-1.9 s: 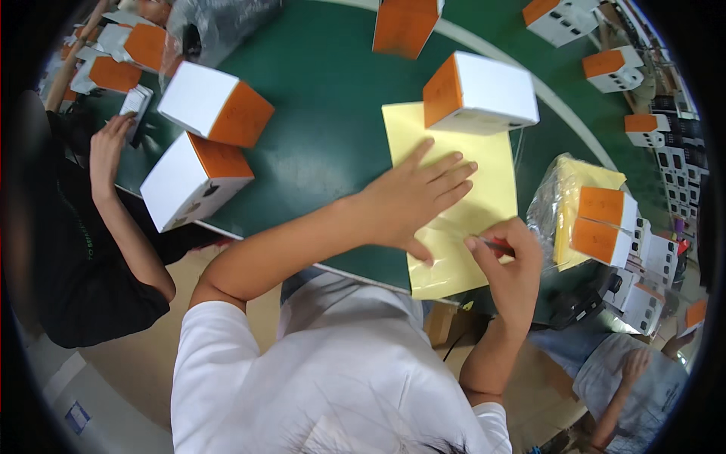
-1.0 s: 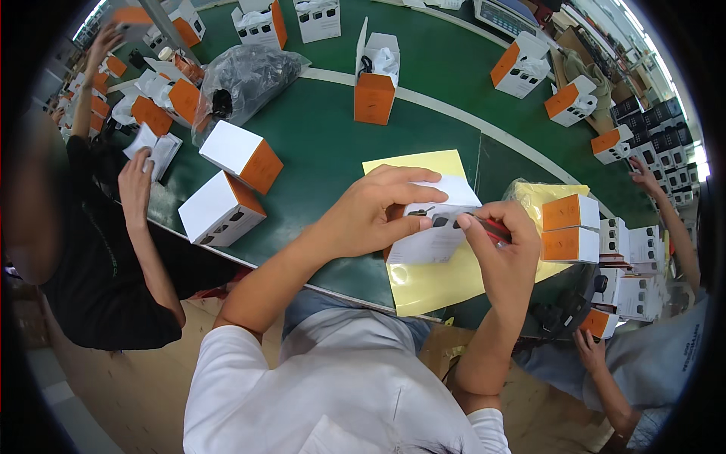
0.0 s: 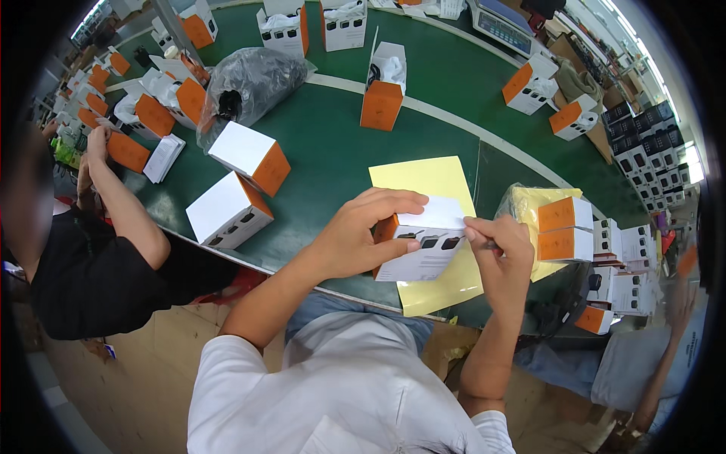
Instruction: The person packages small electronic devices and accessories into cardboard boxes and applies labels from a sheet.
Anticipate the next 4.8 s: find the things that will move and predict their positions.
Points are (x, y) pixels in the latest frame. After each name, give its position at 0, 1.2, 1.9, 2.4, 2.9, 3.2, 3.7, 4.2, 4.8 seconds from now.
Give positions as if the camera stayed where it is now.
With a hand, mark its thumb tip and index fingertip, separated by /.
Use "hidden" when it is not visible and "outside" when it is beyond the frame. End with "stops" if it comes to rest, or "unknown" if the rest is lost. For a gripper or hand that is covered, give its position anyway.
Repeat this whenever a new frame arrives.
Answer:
white and orange product box: (419, 238) (388, 159) (388, 159) (388, 159) (396, 204) (399, 219) (398, 226) (514, 146) (524, 160)
red utility knife: (490, 243) (430, 258) (437, 263) (474, 269) (478, 266) (468, 258) (460, 239) (482, 284) (474, 273)
left hand: (412, 248)/(422, 214) (402, 274)/(415, 232) (403, 276)/(415, 232) (398, 196)/(398, 156) (358, 180)/(368, 160) (359, 193)/(378, 184) (361, 202)/(377, 189) (519, 169)/(526, 138) (275, 194)/(269, 123)
right hand: (460, 239)/(464, 227) (431, 260)/(422, 252) (414, 258)/(425, 259) (452, 266)/(460, 263) (457, 262)/(467, 258) (442, 253)/(452, 248) (421, 247)/(462, 243) (481, 259)/(486, 258) (471, 266)/(485, 243)

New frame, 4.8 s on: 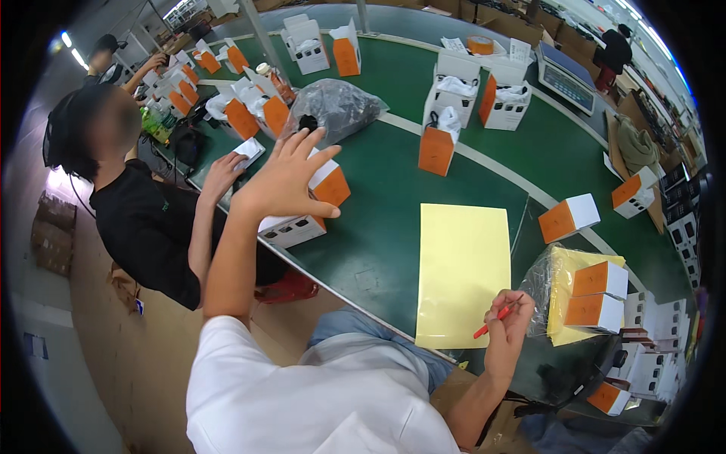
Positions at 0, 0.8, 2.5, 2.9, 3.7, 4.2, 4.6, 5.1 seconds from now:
white and orange product box: (327, 182) (327, 182) (327, 182) (327, 182) (327, 182) (327, 182) (327, 182) (417, 197)
red utility knife: (492, 321) (493, 318) (472, 313) (476, 311) (473, 310) (481, 315) (499, 320) (491, 311)
left hand: (331, 209)/(337, 148) (450, 240)/(454, 199) unknown
right hand: (492, 315)/(510, 295) (495, 322)/(497, 302) (472, 312)/(468, 307) (471, 313)/(468, 306) (468, 311)/(467, 306) (465, 314)/(473, 311) (480, 317)/(487, 312) (472, 310)/(479, 305)

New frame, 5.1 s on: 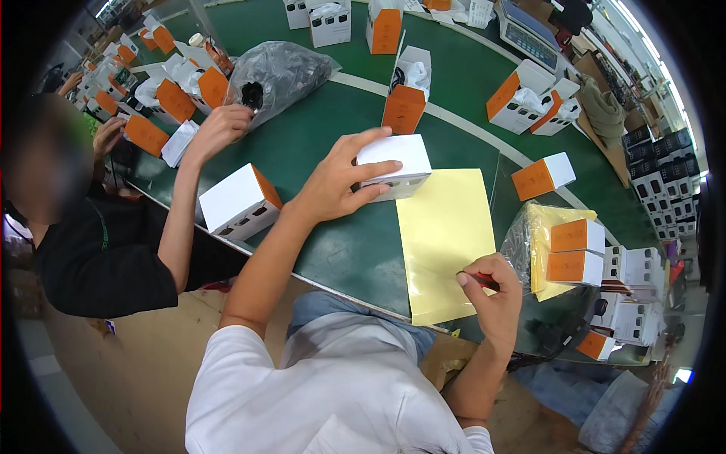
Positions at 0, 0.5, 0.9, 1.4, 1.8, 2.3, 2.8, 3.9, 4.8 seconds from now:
white and orange product box: (392, 166) (406, 233) (400, 241) (399, 246) (397, 232) (375, 172) (375, 172) (375, 172) (415, 235)
red utility knife: (482, 279) (467, 240) (469, 237) (450, 256) (454, 251) (456, 279) (445, 279) (480, 293) (470, 265)
left hand: (385, 191)/(401, 164) (397, 240)/(410, 206) (397, 251)/(409, 215) (399, 258)/(408, 223) (396, 256)/(405, 222) (412, 296)/(431, 259) (413, 296)/(432, 250) (392, 227)/(404, 189) (376, 213)/(390, 196)
right hand: (461, 280)/(468, 274) (438, 236)/(447, 228) (444, 228)/(445, 215) (421, 249)/(419, 236) (437, 251)/(433, 232) (457, 282)/(450, 271) (444, 281)/(437, 274) (460, 289)/(468, 286) (446, 259)/(458, 256)

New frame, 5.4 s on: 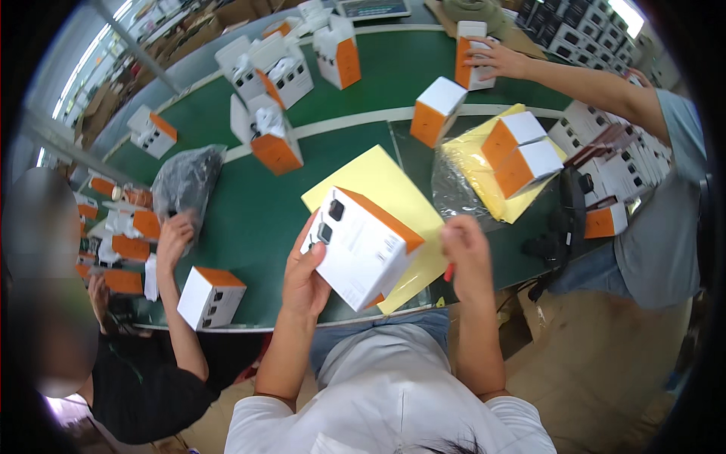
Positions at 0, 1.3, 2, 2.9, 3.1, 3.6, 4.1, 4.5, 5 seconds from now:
white and orange product box: (362, 247) (539, 219) stops
white and orange product box: (211, 299) (211, 299) (211, 299) (211, 299) (211, 299) (211, 299) (300, 200) (329, 249) (322, 262)
red utility knife: (451, 263) (431, 243) (430, 256) (416, 270) (419, 270) (434, 262) (419, 252) (371, 230) (366, 230)
left hand: (323, 244)/(326, 208) (230, 323)/(190, 279) (367, 265)/(358, 231) unknown
right hand: (439, 231)/(447, 230) (431, 253)/(423, 226) (428, 258)/(422, 250) (418, 268)/(413, 268) (412, 274)/(412, 269) (417, 276)/(427, 266) (398, 267)/(405, 256) (345, 241)/(356, 232) (336, 231)/(339, 225)

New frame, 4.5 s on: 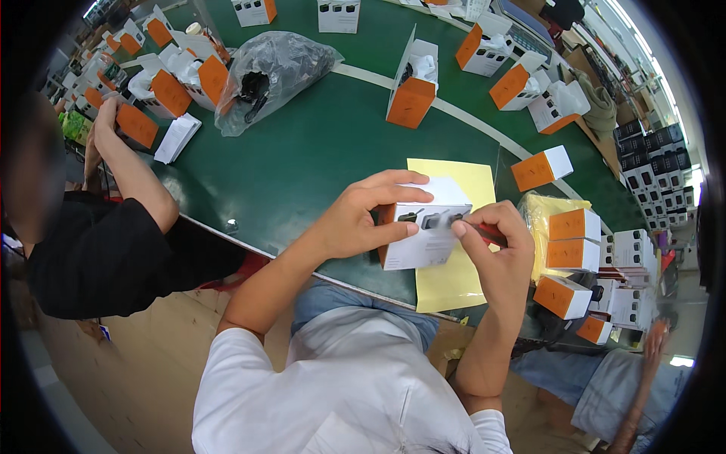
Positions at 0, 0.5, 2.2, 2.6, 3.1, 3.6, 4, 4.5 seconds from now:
white and orange product box: (423, 224) (416, 232) (410, 247) (410, 251) (411, 251) (372, 182) (340, 159) (340, 159)
red utility knife: (485, 234) (486, 232) (483, 236) (469, 233) (473, 258) (492, 240) (468, 276) (449, 285)
left hand: (410, 230)/(427, 203) (404, 242)/(423, 211) (405, 249)/(423, 218) (407, 256)/(425, 223) (400, 259)/(419, 228) (358, 216)/(369, 188) (416, 287)/(438, 252) (414, 303)/(447, 259)
right hand: (455, 229)/(469, 227) (456, 215)/(462, 212) (454, 231)/(459, 227) (436, 234)/(444, 229) (428, 252)/(438, 233) (486, 253)/(494, 224) (464, 279)/(460, 264) (442, 284)/(439, 282)

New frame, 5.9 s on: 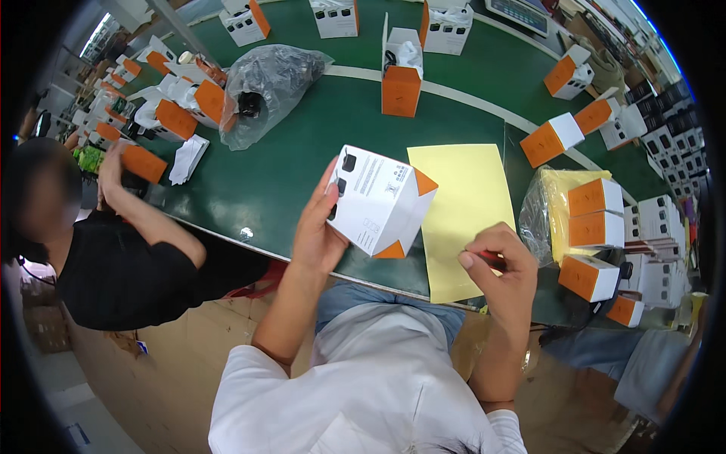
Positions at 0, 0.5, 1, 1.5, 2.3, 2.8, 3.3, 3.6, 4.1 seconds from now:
white and orange product box: (380, 203) (400, 224) (409, 240) (560, 295) stops
white and orange product box: (402, 74) (402, 74) (402, 74) (402, 74) (392, 93) (386, 199) stops
red utility knife: (489, 259) (466, 240) (487, 243) (602, 349) (505, 239) (489, 255) stops
left hand: (333, 183)/(343, 156) (360, 204)/(369, 180) (376, 216)/(386, 194) (539, 316)/(560, 311) (398, 118)/(348, 72) (378, 235)/(381, 203) (374, 221)/(385, 198) (376, 234)/(386, 201) (377, 234)/(385, 214)
right hand: (462, 257)/(473, 252) (431, 240)/(449, 233) (428, 249)/(466, 237) (621, 346)/(624, 338) (497, 252)/(500, 224) (412, 226)/(405, 201) (415, 230)/(400, 182) (415, 230)/(401, 190) (416, 230)/(395, 205)

